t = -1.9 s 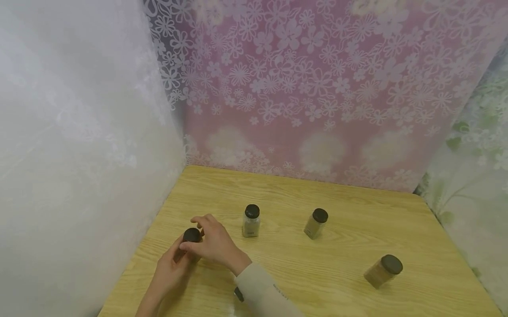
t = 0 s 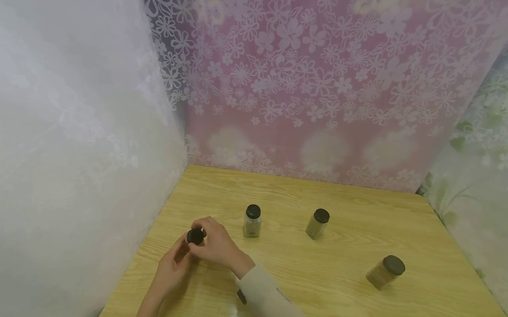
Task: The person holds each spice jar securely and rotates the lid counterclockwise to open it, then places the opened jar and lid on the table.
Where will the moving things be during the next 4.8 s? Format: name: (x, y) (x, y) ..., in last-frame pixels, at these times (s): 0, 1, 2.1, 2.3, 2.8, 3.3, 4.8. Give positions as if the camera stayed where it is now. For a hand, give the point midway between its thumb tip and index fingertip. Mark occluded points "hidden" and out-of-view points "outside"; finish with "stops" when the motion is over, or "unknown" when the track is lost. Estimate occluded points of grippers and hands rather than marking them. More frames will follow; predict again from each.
black spice jar lid: (195, 236) (216, 260) (221, 278) stops
left hand: (199, 241) (199, 240) (198, 241) (198, 241) (187, 234) (233, 222) (258, 214)
right hand: (196, 235) (219, 262) (225, 282) (226, 283) (225, 271) (249, 224) (254, 209)

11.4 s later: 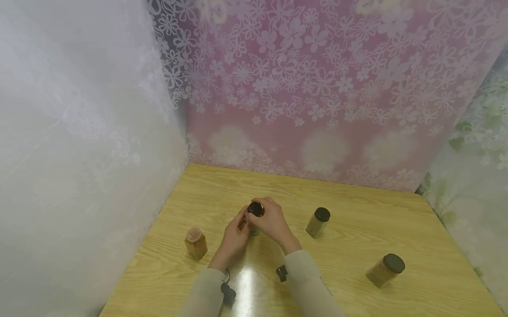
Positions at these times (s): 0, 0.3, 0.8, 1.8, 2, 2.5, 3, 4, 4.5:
black spice jar lid: (255, 209) (255, 209) (254, 209) (258, 210) (259, 213) (268, 225) (266, 249) (269, 264) (268, 265)
right hand: (255, 207) (254, 206) (255, 205) (259, 209) (260, 212) (268, 226) (270, 249) (272, 266) (273, 270)

